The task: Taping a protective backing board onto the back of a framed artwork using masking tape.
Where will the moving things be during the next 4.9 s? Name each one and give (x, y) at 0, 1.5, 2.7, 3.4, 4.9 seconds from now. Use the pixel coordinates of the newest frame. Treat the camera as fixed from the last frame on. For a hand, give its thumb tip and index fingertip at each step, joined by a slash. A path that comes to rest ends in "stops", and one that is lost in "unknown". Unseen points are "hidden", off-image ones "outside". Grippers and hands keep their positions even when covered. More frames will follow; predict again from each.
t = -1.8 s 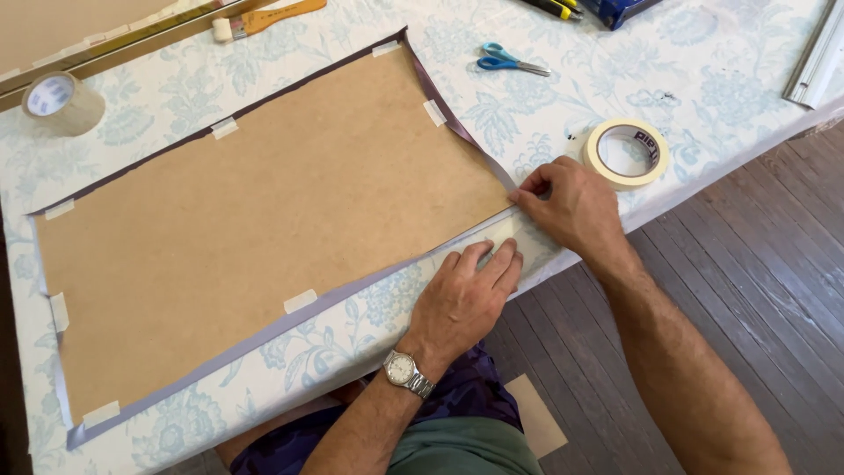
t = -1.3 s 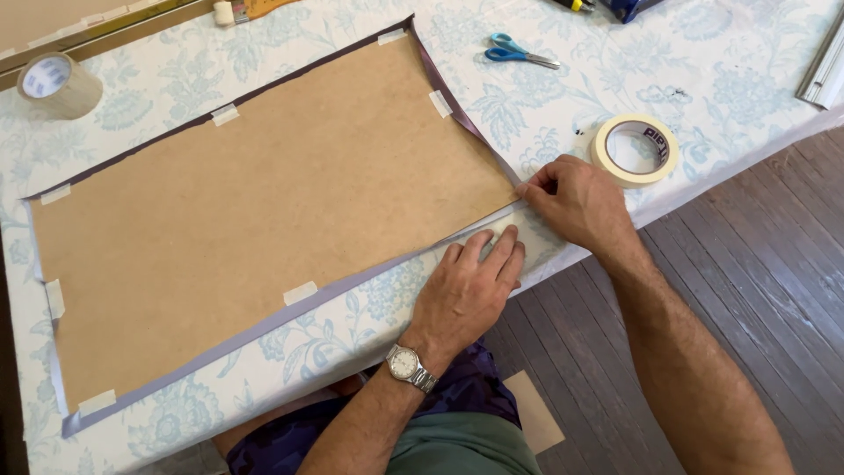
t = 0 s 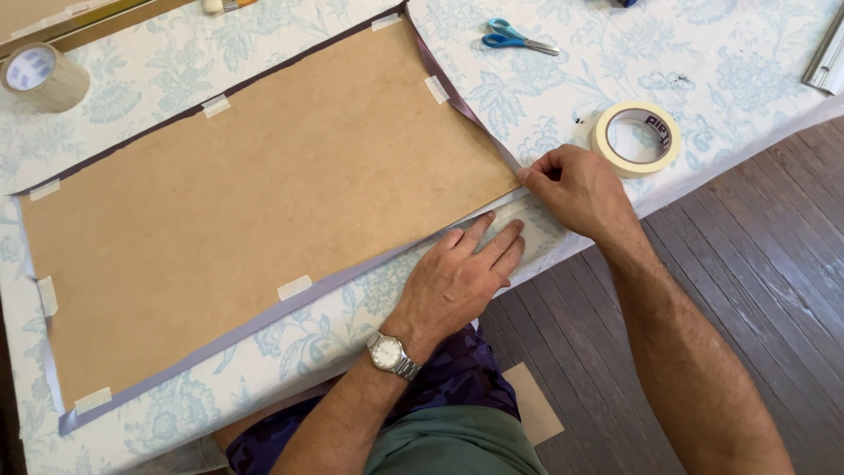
long masking tape strip: (498, 227) (500, 218) (498, 221) (498, 219) (514, 196)
left hand: (510, 280)/(526, 236) (520, 284)/(526, 234) (515, 284)/(523, 235) (516, 283)/(521, 234) (500, 211)/(505, 201)

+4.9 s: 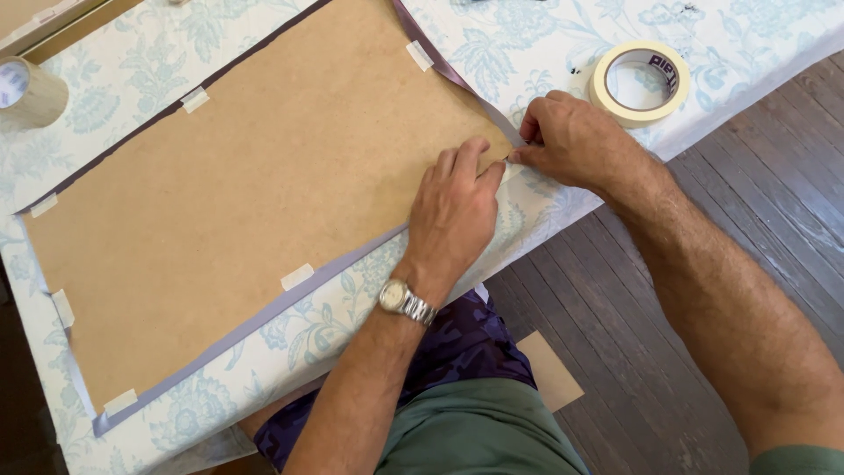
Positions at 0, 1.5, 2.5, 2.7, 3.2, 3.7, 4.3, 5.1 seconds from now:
long masking tape strip: (508, 162) (495, 157) (499, 158) (500, 156) (501, 154) (501, 151) (497, 152) (489, 154)
left hand: (492, 181)/(498, 169) (487, 166)/(482, 163) (501, 163)/(486, 161) (502, 164)/(485, 160) (502, 162)/(487, 160) (504, 157)/(488, 159) (501, 157)/(490, 152) (499, 152)/(447, 120)

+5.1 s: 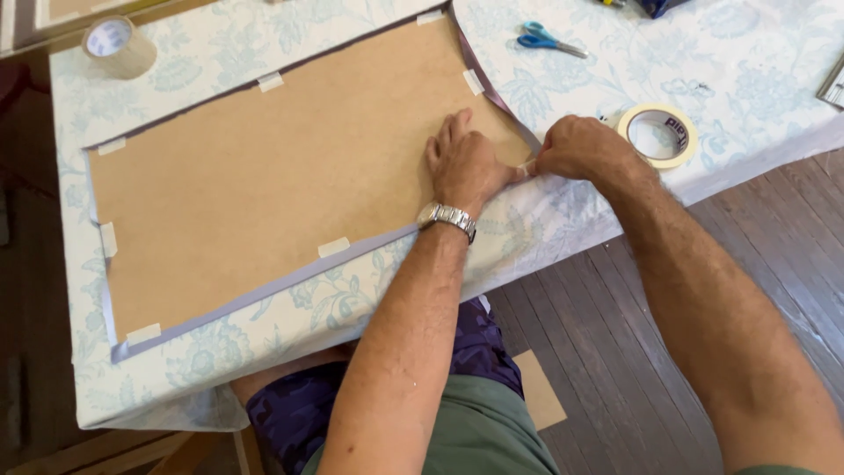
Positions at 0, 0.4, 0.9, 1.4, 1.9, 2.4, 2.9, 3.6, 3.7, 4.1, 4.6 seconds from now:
cream masking tape roll: (657, 136) (657, 136) (657, 136) (657, 136) (657, 136) (657, 136) (643, 142) (446, 299) (427, 312) (392, 362) (421, 361)
left hand: (527, 173)/(485, 141) (514, 177)/(490, 157) (512, 178)/(491, 161) (489, 171)/(487, 158) (484, 169)/(483, 158) (477, 168)/(481, 160) (443, 173)/(443, 164) (393, 332)/(377, 292) (400, 338)/(384, 299) (365, 378)/(370, 383) (373, 390)/(362, 388)
right hand: (533, 171)/(539, 169) (528, 170)/(546, 159) (552, 166)/(569, 160) (530, 167)/(567, 161) (510, 180)/(558, 119) (498, 183)/(532, 103) (615, 142)/(639, 119) (464, 346)/(462, 314) (449, 361)/(446, 325) (431, 389)/(425, 335) (415, 388)/(413, 382)

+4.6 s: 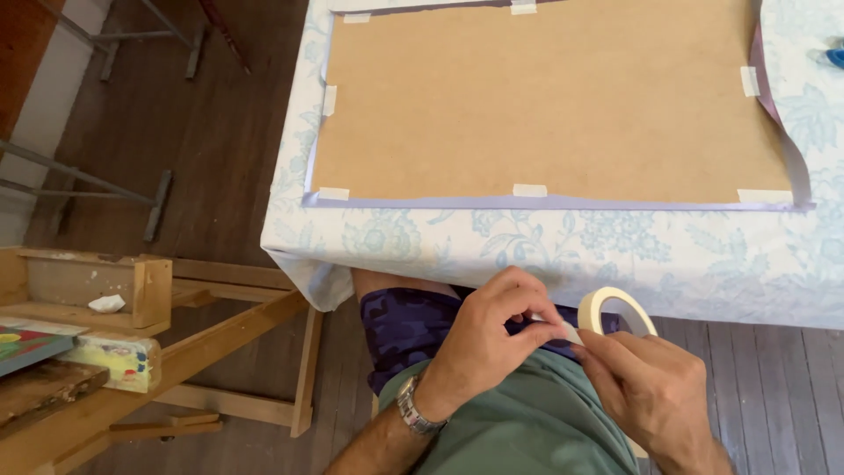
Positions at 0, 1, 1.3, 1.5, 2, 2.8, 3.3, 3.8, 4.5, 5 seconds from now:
cream masking tape roll: (617, 325) (649, 349) outside outside outside stops
masking tape strip: (567, 331) (551, 271) (498, 244) (531, 249) (616, 306) (670, 188) (651, 190) (649, 191) (642, 190) (627, 193)
left hand: (568, 327)/(560, 319) (534, 277)/(531, 278) (477, 242)/(454, 186) (508, 253)/(498, 209) (592, 307)/(612, 268) (635, 195)/(641, 165) (623, 196)/(615, 173) (625, 198)/(615, 172) (623, 193)/(613, 175) (597, 180)/(596, 159)
right hand: (580, 346)/(582, 340) (615, 387)/(610, 390) (776, 273)/(769, 291) outside (595, 329)/(601, 309) (665, 204)/(675, 184) (649, 200)/(658, 196) (642, 196)/(654, 195) (638, 193)/(653, 194) (627, 196)/(663, 180)

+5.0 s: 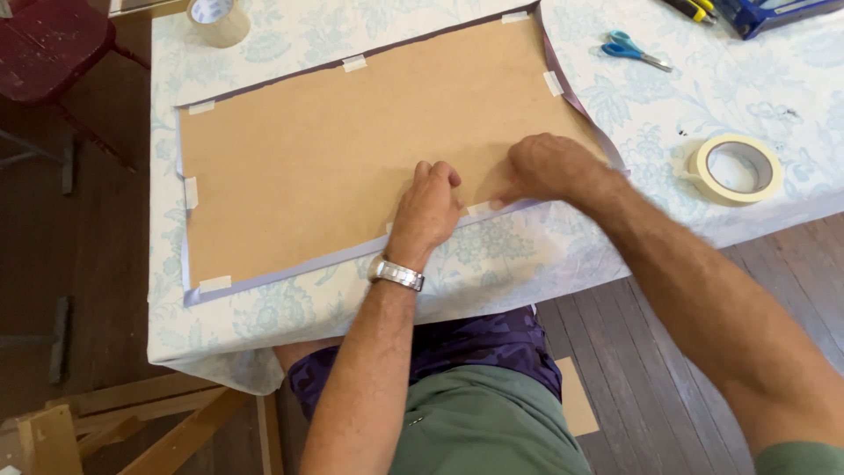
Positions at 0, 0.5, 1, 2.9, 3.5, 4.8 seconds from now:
masking tape strip: hidden hidden hidden (350, 331) (349, 319) (301, 260)
left hand: (461, 200)/(455, 182) (451, 193)/(448, 179) (400, 236)/(390, 221) (345, 323)/(314, 305) (336, 314)/(323, 326) (295, 264)/(280, 263)
right hand: (490, 207)/(517, 183) (484, 215)/(510, 174) (689, 161)/(735, 151) (532, 253)/(537, 215) (367, 314)/(360, 309) (315, 263)/(321, 245)

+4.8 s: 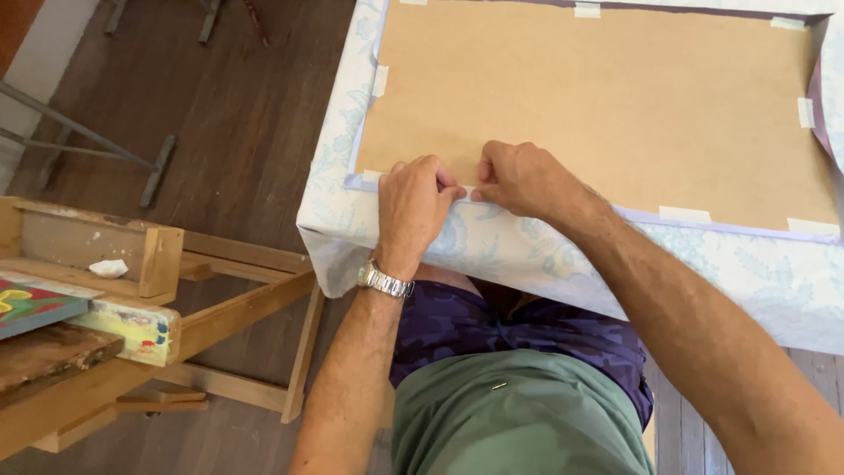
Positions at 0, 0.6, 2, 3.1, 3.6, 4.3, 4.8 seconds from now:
masking tape strip: (468, 193) (467, 191) (453, 187) (448, 186) (452, 188) (456, 187) (464, 190)
left hand: (462, 194)/(450, 188) (459, 187)/(447, 185) (425, 176)/(428, 160) (423, 180)/(416, 158) stops
right hand: (479, 201)/(490, 186) (478, 194)/(493, 185) (463, 179)/(473, 171) (447, 181)/(458, 169) (457, 178)/(467, 167) (457, 181)/(465, 172) (482, 184)/(479, 181)

